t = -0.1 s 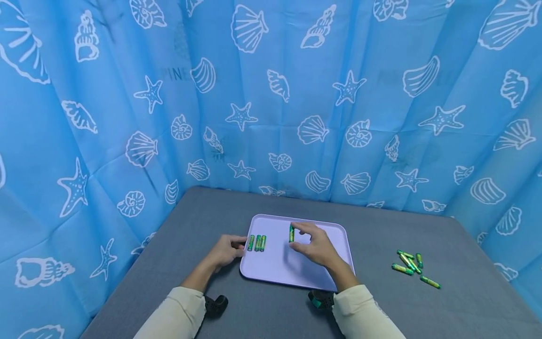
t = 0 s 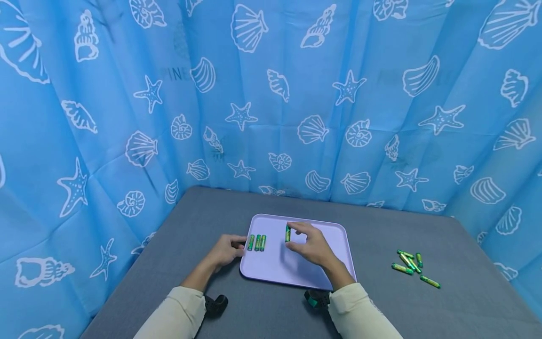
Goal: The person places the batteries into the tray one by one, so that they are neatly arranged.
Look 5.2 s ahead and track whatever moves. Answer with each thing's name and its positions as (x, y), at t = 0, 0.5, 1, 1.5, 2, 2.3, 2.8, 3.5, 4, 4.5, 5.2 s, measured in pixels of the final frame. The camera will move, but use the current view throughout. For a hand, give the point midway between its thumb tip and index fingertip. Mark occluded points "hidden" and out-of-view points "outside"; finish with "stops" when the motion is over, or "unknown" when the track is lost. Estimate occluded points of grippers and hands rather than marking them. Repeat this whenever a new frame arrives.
green and yellow battery: (288, 234) (275, 239) (269, 241) stops
right hand: (292, 234) (279, 237) (273, 240) (274, 238) (286, 236) (299, 234) (325, 234) (371, 239) (397, 246) (413, 258) (411, 260)

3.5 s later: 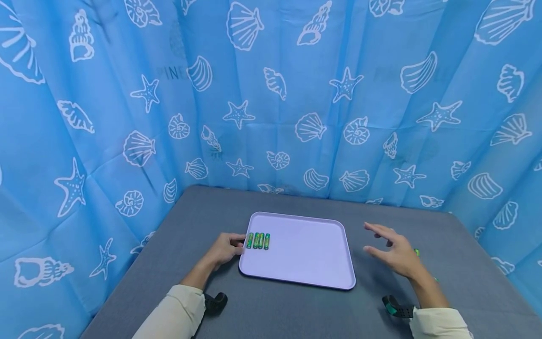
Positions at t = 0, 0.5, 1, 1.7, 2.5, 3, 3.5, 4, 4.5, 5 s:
green and yellow battery: (404, 255) (404, 255) (404, 255) (404, 255) (406, 256) (406, 255) (407, 250) (404, 240) (381, 227) (347, 222)
right hand: (369, 235) (395, 242) (411, 254) (409, 256) (411, 258) (407, 257) (408, 250) (407, 239) (384, 226) (350, 222)

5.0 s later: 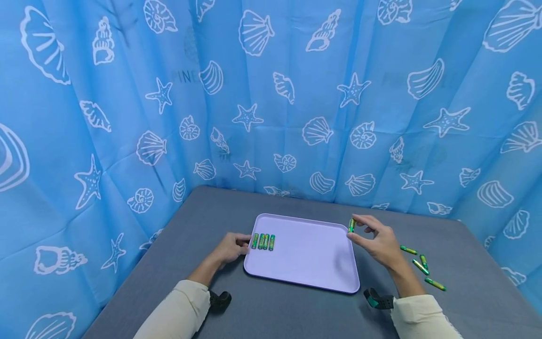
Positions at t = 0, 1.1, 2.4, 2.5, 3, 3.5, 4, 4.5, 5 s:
green and yellow battery: (351, 225) (302, 226) (280, 237) (279, 238) (275, 241) stops
right hand: (355, 225) (304, 227) (283, 240) (282, 240) (279, 240) (282, 238) (299, 238) (328, 245) (355, 252)

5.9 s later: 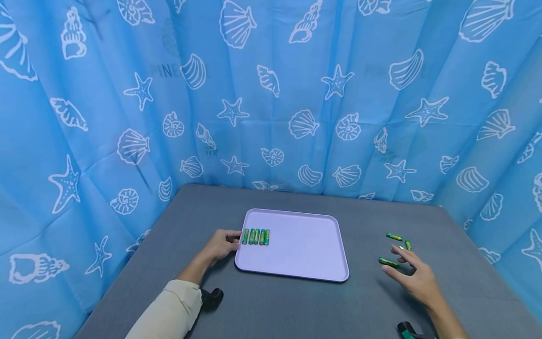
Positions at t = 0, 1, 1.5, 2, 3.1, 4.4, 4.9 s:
green and yellow battery: (389, 263) (383, 263) (380, 263) (380, 262) (383, 257) (336, 227) (309, 225)
right hand: (393, 255) (393, 259) (388, 258) (386, 260) (387, 254) (341, 226) (314, 224)

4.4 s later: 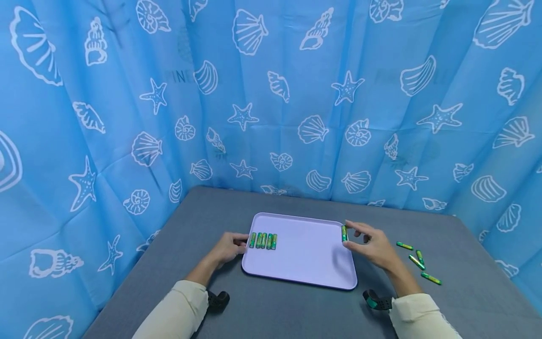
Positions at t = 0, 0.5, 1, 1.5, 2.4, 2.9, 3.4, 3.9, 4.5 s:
green and yellow battery: (345, 234) (317, 231) (297, 231) (287, 235) (281, 238) stops
right hand: (349, 233) (321, 230) (303, 230) (293, 233) (285, 237) (288, 234) (312, 226) (349, 226) (394, 237)

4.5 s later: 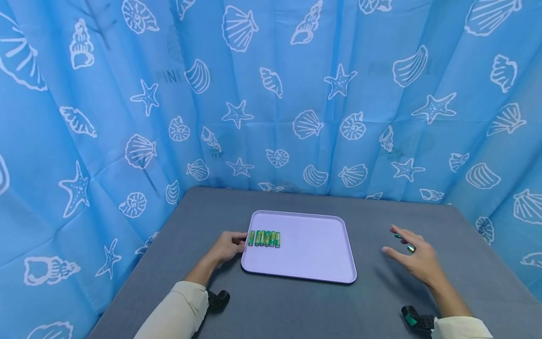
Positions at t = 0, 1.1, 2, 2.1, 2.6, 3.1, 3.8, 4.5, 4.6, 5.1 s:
green and yellow battery: (419, 249) (419, 249) (418, 246) (418, 246) (421, 244) (418, 237) (386, 224) (346, 221) (340, 221) (312, 223)
right hand: (392, 236) (434, 243) (423, 245) (423, 245) (427, 243) (422, 236) (390, 221) (350, 220) (344, 220) (317, 222)

